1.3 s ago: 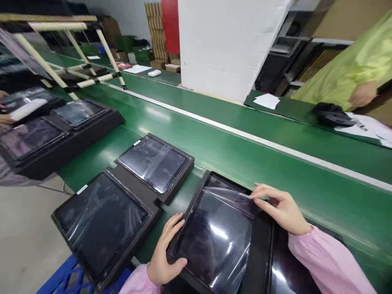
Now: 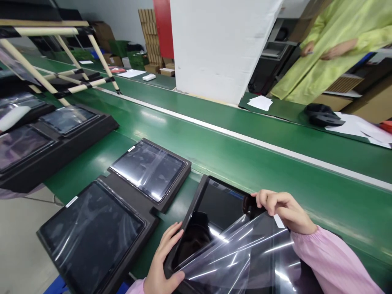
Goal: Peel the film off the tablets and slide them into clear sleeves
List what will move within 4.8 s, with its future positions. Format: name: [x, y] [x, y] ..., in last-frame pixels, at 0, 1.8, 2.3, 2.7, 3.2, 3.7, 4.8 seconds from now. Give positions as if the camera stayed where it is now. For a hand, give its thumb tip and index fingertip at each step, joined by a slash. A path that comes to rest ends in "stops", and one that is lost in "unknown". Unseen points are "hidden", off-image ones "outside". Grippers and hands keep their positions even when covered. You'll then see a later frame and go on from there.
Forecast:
black tablet: [211, 237] hidden hidden hidden [218, 243] stops
black tablet: [309, 282] [309, 282] [309, 282] [309, 282] [309, 282] outside outside
clear protective film: [242, 257] [219, 237] [217, 238] [217, 239] stops
clear protective film: [307, 270] [307, 270] [307, 270] [307, 270] [307, 270] [307, 270] [256, 269]
right hand: [267, 210]/[272, 219] [239, 204]/[233, 187] [239, 206]/[230, 192] [244, 202]/[240, 177] [323, 238]/[316, 227] [333, 244]/[325, 240] [352, 263]/[335, 249]

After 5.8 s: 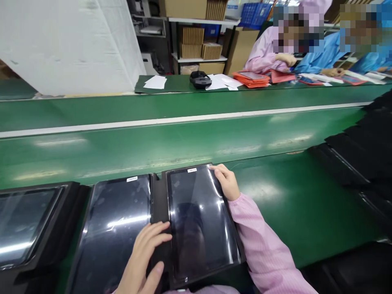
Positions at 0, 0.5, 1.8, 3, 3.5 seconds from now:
black tablet: [201, 222] [200, 219] [197, 217] [114, 251] [118, 242]
clear protective film: [201, 222] [208, 225] [202, 212] [131, 235] [130, 231]
left hand: [158, 256]/[169, 238] [147, 242]/[158, 219] [173, 246]/[173, 216] [69, 278]/[86, 240] [86, 248]/[88, 230]
right hand: [212, 169]/[206, 169] [220, 175]/[222, 180] [203, 228]/[200, 204] [144, 239]/[149, 206] [141, 236]/[157, 207]

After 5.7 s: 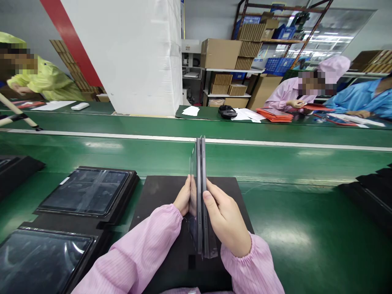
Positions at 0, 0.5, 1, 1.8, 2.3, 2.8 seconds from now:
right hand: [204, 190]/[197, 175] [210, 187]/[200, 173] [212, 187]/[202, 173] [207, 194]/[200, 175] stops

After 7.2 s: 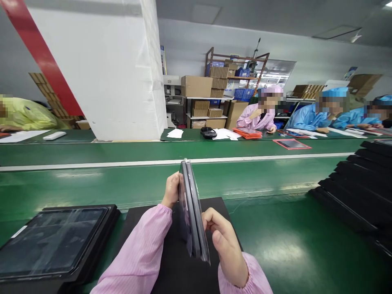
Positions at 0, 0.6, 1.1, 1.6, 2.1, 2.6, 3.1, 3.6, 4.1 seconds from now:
black tablet: [197, 211] [209, 242] [217, 240] [223, 234] [223, 221] [224, 219] [224, 220] [224, 224] [223, 226]
black tablet: [189, 211] [197, 242] [201, 239] [204, 231] [203, 221] [203, 220] [203, 219] [204, 222] [203, 224]
clear protective film: [185, 211] [192, 241] [197, 238] [201, 231] [201, 221] [201, 219] [201, 219] [201, 222] [200, 224]
left hand: [179, 175]/[181, 184] [186, 188]/[191, 193] [190, 187]/[193, 190] [193, 187]/[192, 186] [189, 184]/[187, 188] [188, 184]/[185, 190] [188, 184]/[186, 189] [189, 185]/[187, 189] [187, 186]/[185, 192]
right hand: [213, 232]/[206, 237] [216, 247]/[219, 251] [218, 252]/[223, 245] [226, 270]/[229, 246] [227, 256]/[228, 232] [233, 237]/[228, 226] [234, 235]/[227, 225] [233, 242]/[227, 230] [232, 243]/[226, 230]

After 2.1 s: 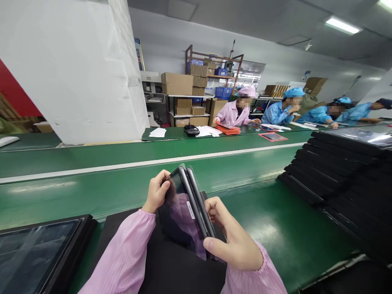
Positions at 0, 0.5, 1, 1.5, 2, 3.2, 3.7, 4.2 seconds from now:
black tablet: [202, 211] [203, 209] [203, 210] [202, 214] [201, 215] [198, 223] [204, 230] [207, 237]
black tablet: [183, 214] [183, 212] [183, 212] [183, 215] [183, 217] [181, 224] [184, 232] [185, 236]
clear protective film: [181, 214] [181, 212] [181, 212] [181, 215] [180, 217] [177, 224] [181, 232] [182, 237]
left hand: [169, 180]/[168, 184] [167, 180]/[167, 187] [168, 180]/[168, 185] [169, 181]/[168, 186] [167, 182]/[166, 189] [167, 183]/[169, 187] [175, 188]/[179, 179] [161, 179]/[172, 188]
right hand: [203, 241]/[204, 219] [208, 223]/[205, 214] [209, 222]/[204, 214] [208, 227]/[204, 218] [207, 229]/[203, 219] [202, 239]/[200, 226] [186, 252]/[184, 201] [197, 267]/[184, 214]

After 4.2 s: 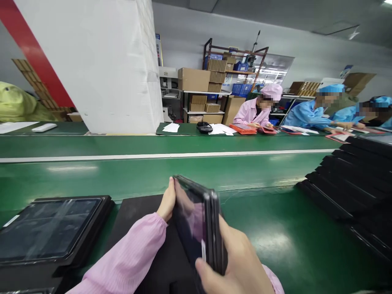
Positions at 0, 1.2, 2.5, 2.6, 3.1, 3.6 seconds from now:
black tablet: [214, 233] [186, 206] [191, 199] [191, 199] [189, 203] [189, 210]
black tablet: [193, 229] [179, 208] [183, 202] [183, 202] [181, 205] [182, 213]
clear protective film: [190, 229] [177, 208] [180, 202] [180, 202] [179, 206] [179, 213]
left hand: [173, 172]/[182, 182] [169, 155]/[177, 160] [171, 156]/[178, 154] [171, 156]/[177, 155] [170, 156]/[177, 156] [172, 156]/[180, 156]
right hand: [203, 259]/[194, 207] [198, 276]/[184, 238] [203, 255]/[188, 234] [203, 256]/[189, 232] [200, 272]/[181, 218] [197, 254]/[184, 203]

